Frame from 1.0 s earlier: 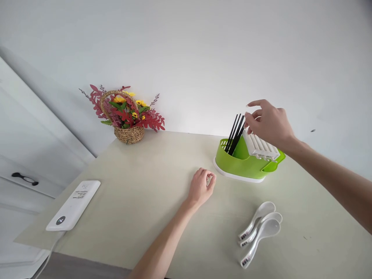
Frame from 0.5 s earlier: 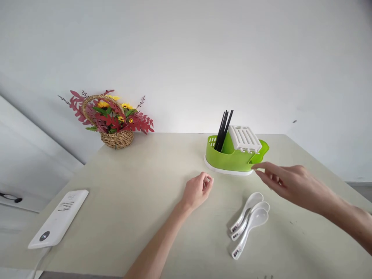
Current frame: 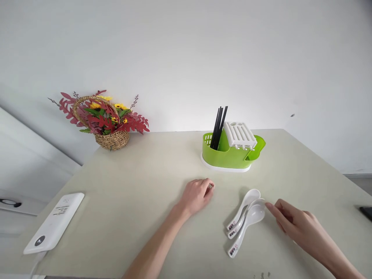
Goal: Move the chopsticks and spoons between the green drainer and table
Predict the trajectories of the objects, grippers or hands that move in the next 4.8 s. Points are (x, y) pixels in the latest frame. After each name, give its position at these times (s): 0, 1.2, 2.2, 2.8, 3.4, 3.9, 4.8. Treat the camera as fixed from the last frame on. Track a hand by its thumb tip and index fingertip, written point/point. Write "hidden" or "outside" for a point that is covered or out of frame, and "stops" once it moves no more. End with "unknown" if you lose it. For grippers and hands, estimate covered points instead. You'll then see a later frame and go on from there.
white ceramic spoon: (247, 224) (249, 223) (251, 223) (254, 223) (264, 234) (279, 240) (255, 116)
left hand: (211, 188)/(213, 188) (212, 189)/(214, 190) (212, 189)/(215, 190) (212, 189)/(214, 190) (245, 203)/(243, 205) (277, 221)/(265, 226) (208, 124)/(209, 122)
right hand: (266, 207)/(286, 223) (258, 211)/(264, 223) (259, 210)/(261, 219) (265, 210)/(263, 214) (269, 213)/(267, 224) (279, 214)/(269, 222) (269, 218)/(261, 222)

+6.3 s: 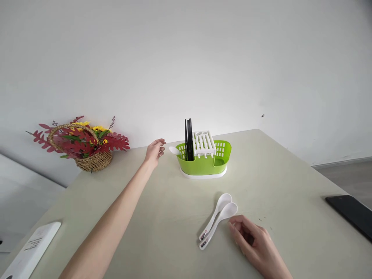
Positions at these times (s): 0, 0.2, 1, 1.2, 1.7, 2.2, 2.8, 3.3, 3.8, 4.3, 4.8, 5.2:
white ceramic spoon: (177, 153) (177, 153) (180, 162) (175, 159) (176, 151) (174, 150) (175, 153) stops
white ceramic spoon: (219, 220) (219, 220) (219, 220) (219, 220) (219, 220) (219, 220) (219, 220) (219, 220) (216, 235) (221, 235) (220, 237) (218, 235)
left hand: (165, 145)/(165, 141) (158, 146)/(158, 146) (191, 162)/(189, 159) (181, 158)/(183, 157) (174, 149)/(180, 147) (175, 152)/(177, 146) (177, 155)/(179, 148) (221, 197)/(221, 192) (231, 212)/(230, 208) (234, 217)/(230, 204) (229, 211)/(232, 211) (230, 212)/(229, 210)

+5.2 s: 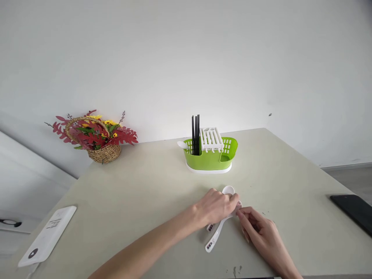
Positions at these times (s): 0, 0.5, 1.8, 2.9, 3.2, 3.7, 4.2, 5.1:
white ceramic spoon: (223, 222) (191, 156) (185, 150) (183, 145) stops
white ceramic spoon: (227, 192) (227, 192) (227, 192) (227, 192) (223, 200) (208, 193) (194, 188) (189, 139)
left hand: (234, 204)/(233, 202) (186, 140)/(185, 139) (181, 149)/(187, 148) (212, 182)/(211, 177) (230, 200)/(222, 188) (229, 195)/(227, 189) (212, 184)/(212, 178) (194, 137)/(184, 132)

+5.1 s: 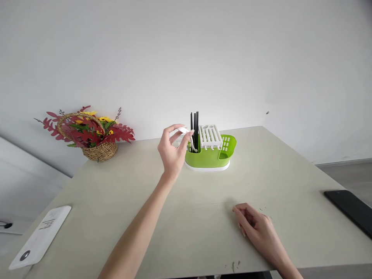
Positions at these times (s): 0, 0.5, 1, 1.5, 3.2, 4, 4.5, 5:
white ceramic spoon: (188, 136) (193, 144) (194, 146) (195, 149) (235, 143) stops
green utensil drainer: (209, 151) (209, 151) (209, 151) (209, 151) hidden (232, 149) (237, 147) (242, 145)
left hand: (194, 134)/(183, 128) (201, 147)/(193, 140) (200, 150)/(195, 144) (201, 152)/(199, 147) (168, 171)/(171, 174) (171, 173)/(172, 177) stops

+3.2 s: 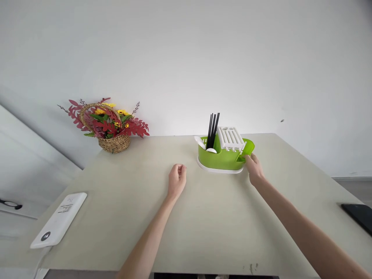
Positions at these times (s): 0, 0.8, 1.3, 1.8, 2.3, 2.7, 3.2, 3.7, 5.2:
green utensil drainer: hidden (246, 151) (252, 149) (258, 147) stops
left hand: (184, 166)/(186, 170) (186, 168)/(187, 173) (187, 168)/(188, 172) (188, 169)/(188, 173) (191, 170)/(191, 174) (195, 173)/(194, 177) (197, 179)/(197, 183) (197, 182)/(197, 184) (192, 168)/(190, 175)

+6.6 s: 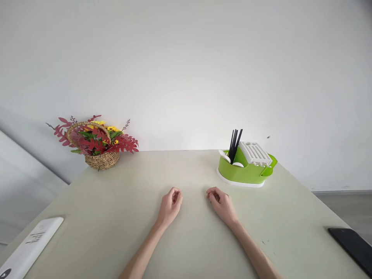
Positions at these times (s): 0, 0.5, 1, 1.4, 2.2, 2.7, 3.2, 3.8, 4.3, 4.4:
green utensil drainer: (246, 167) (246, 167) (246, 167) (246, 167) (246, 167) (246, 167) (244, 168) (243, 168) (225, 173) (219, 175)
left hand: (182, 193)/(180, 200) (180, 196)/(179, 205) (181, 197)/(179, 205) (182, 196)/(180, 204) (186, 199)/(184, 205) (187, 200)/(185, 206) (188, 200)/(186, 207) (188, 202)/(186, 209) (188, 205)/(187, 211) (188, 206)/(187, 211)
right hand: (210, 194)/(207, 196) (209, 194)/(207, 197) (209, 195)/(206, 197) (210, 193)/(207, 196) (225, 188)/(229, 185) (261, 185)/(262, 183) unknown

